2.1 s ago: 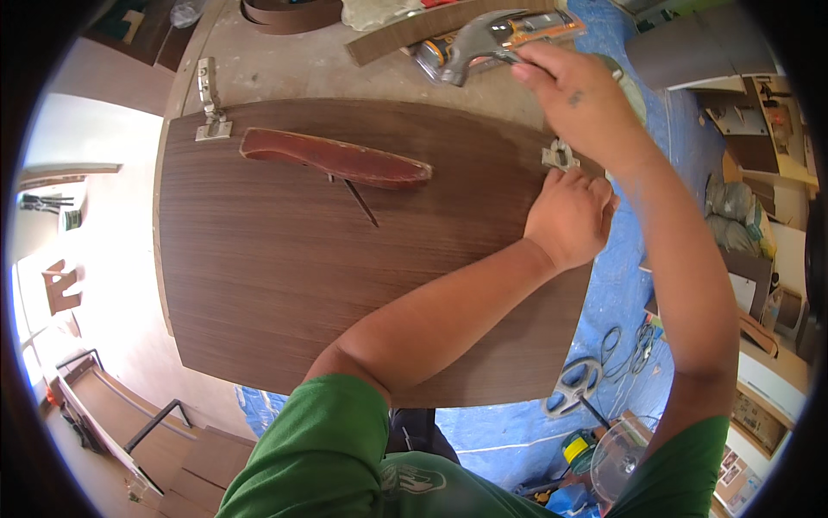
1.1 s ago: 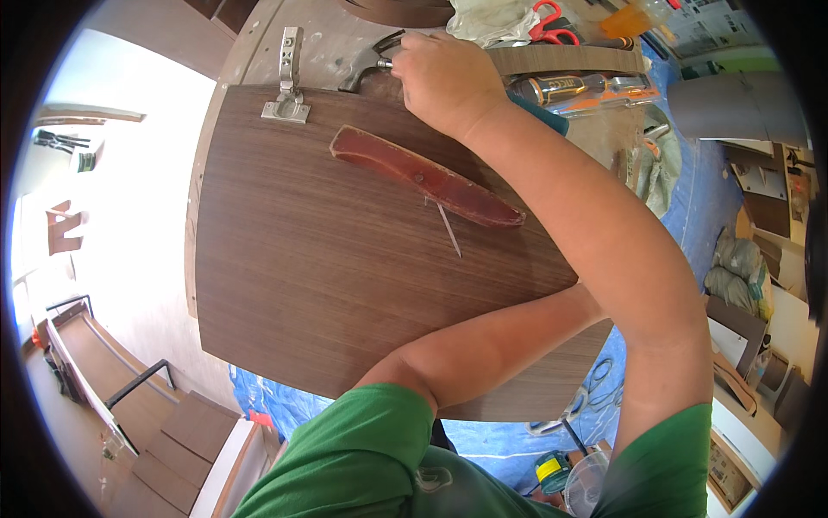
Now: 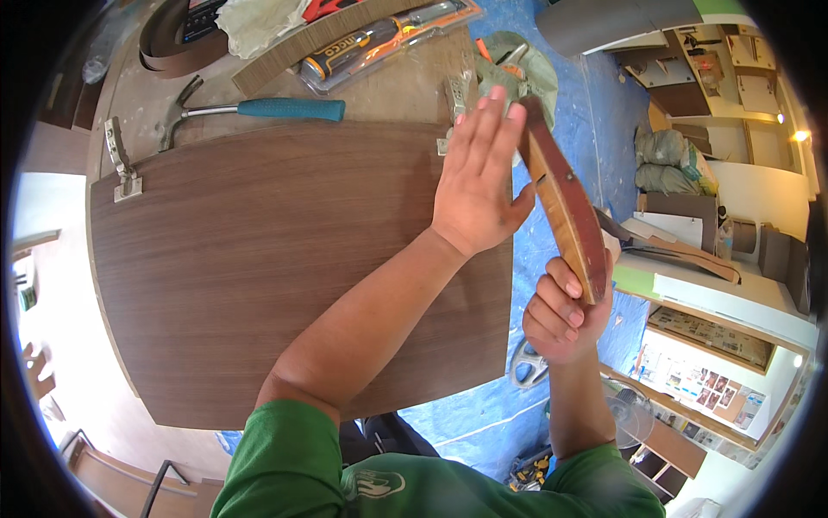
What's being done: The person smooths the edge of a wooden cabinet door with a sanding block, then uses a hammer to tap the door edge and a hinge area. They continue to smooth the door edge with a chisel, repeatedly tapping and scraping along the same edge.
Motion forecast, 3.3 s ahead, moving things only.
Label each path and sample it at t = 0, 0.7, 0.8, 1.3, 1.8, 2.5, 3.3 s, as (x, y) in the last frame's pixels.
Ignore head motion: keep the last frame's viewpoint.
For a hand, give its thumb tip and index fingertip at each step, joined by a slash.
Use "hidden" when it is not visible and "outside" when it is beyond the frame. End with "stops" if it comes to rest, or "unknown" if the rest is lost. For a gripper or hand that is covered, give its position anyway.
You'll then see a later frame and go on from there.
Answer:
reddish-brown wooden hand plane: (564, 197) (542, 134) (541, 135) (558, 158) (509, 113) hidden hidden
left hand: (527, 180)/(516, 106) (559, 202)/(535, 199) (557, 201)/(532, 204) (525, 159)/(510, 192) (422, 92)/(470, 119) (449, 91)/(474, 120) (455, 97)/(475, 118)
right hand: (608, 248)/(580, 292) (544, 236)/(534, 192) (531, 231)/(522, 186) (541, 212)/(534, 194) (499, 152)/(528, 155) (498, 138)/(520, 146) (504, 146)/(524, 156)

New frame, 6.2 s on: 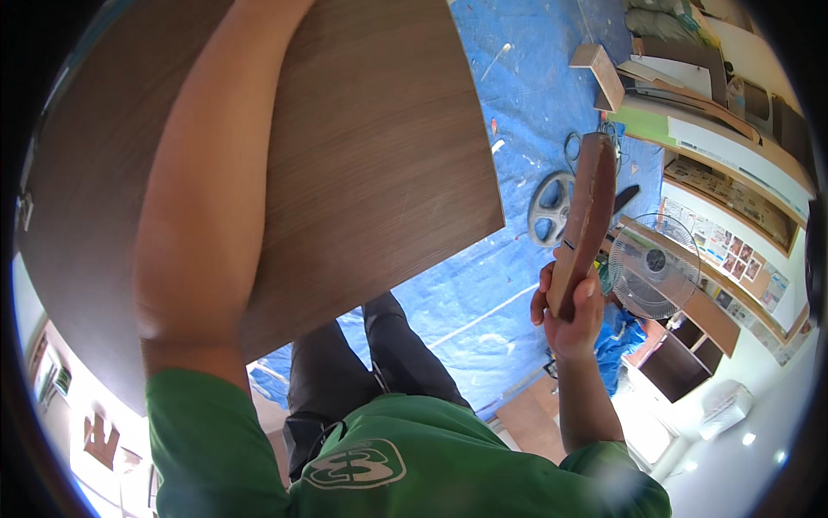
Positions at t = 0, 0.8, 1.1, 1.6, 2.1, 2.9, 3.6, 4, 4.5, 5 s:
reddish-brown wooden hand plane: (586, 223) (549, 236) (490, 255) (180, 257) hidden hidden hidden hidden hidden hidden
left hand: outside (468, 201)/(477, 121) (492, 320)/(465, 206) (125, 390)/(55, 262) unknown
right hand: (595, 283)/(557, 250) (586, 270)/(552, 259) (562, 333)/(496, 303) (567, 271)/(540, 248) (496, 325)/(501, 314) (512, 344)/(510, 335) (506, 328)/(503, 322) (493, 331)/(497, 324) (487, 330)/(489, 321) (517, 259)/(514, 258)

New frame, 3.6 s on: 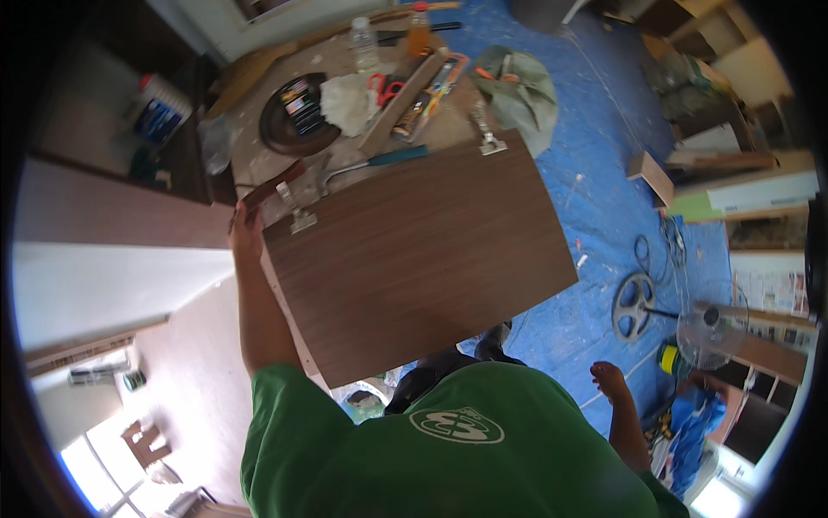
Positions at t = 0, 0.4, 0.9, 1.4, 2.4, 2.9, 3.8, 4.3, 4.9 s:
reddish-brown wooden hand plane: (269, 189) (279, 184) (302, 182) (302, 182) (302, 182) (302, 182) hidden hidden hidden
metal file with black handle: (414, 32) (414, 32) (414, 32) (414, 32) (414, 32) (414, 32) (429, 30) (458, 27) (557, 76)
left hand: (239, 204)/(244, 199) (251, 200)/(248, 196) (241, 178)/(236, 173) (727, 393)/(728, 366) (556, 248)/(538, 221) (495, 181)/(464, 176) (469, 193)/(437, 205) unknown
right hand: (592, 369)/(591, 370) (584, 373)/(587, 373) (580, 371)/(581, 370) (600, 335)/(599, 337) (639, 230)/(635, 233) (604, 168)/(612, 166) (422, 34)/(426, 30) (459, 35)/(454, 35) (553, 90)/(551, 96)

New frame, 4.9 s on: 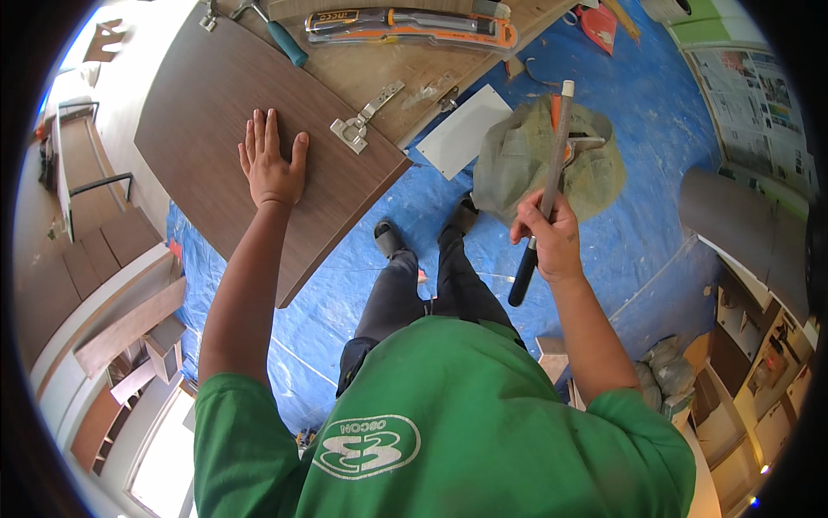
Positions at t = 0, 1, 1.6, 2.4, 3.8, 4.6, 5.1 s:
metal file with black handle: (549, 197) (450, 181) (441, 188) (445, 177) (451, 182) (428, 184) (409, 170)
left hand: (303, 135)/(269, 110) (292, 143)/(260, 116) (290, 143)/(261, 115) (289, 143)/(266, 115) (285, 148)/(257, 119) (300, 139)/(267, 111) (304, 135)/(270, 106)
right hand: (529, 197)/(521, 197) (443, 203)/(442, 175) (413, 192)/(405, 170) (433, 195)/(426, 170) (439, 196)/(430, 170) (440, 203)/(435, 168) (410, 158)/(422, 157)

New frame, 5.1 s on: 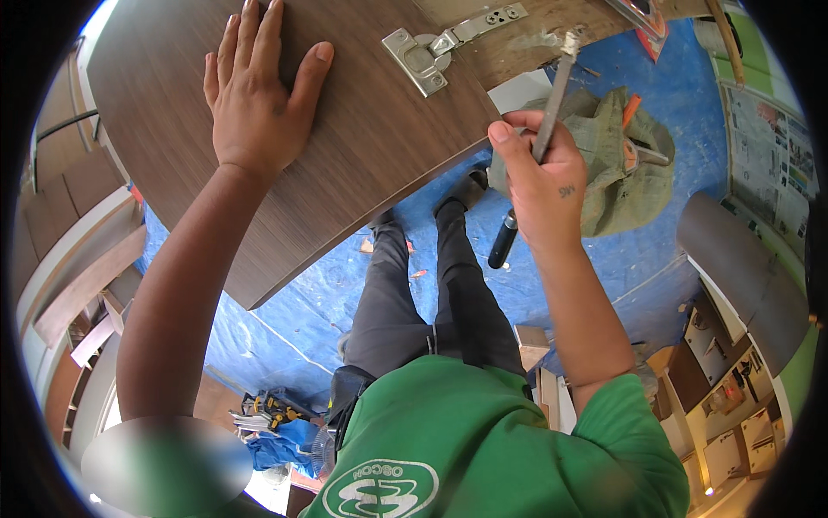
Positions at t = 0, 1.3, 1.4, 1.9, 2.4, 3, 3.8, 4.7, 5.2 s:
metal file with black handle: (537, 153) (531, 175) (541, 174) (514, 205) (519, 182) (493, 247) (475, 238) (506, 169) (504, 179)
right hand: (498, 123)/(504, 125) (522, 171)/(519, 128) (530, 171)/(530, 126) (508, 205)/(516, 155) (514, 171)/(523, 124) (493, 240)/(519, 190) (467, 223)/(474, 184) (498, 160)/(511, 102) (494, 161)/(503, 105)

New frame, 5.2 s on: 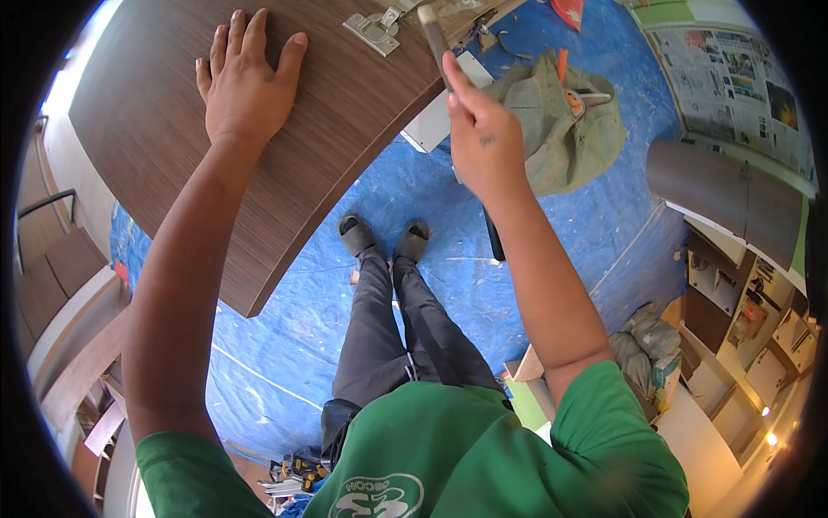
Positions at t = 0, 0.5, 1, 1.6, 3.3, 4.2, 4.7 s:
metal file with black handle: (464, 123) (467, 155) (466, 162) (472, 108) (406, 243) (421, 175) (412, 216)
right hand: (451, 111)/(445, 61) (457, 135)/(451, 86) (452, 140)/(447, 92) (459, 92)/(456, 48) (405, 224)/(402, 182) (417, 163)/(424, 117) (410, 201)/(414, 161)

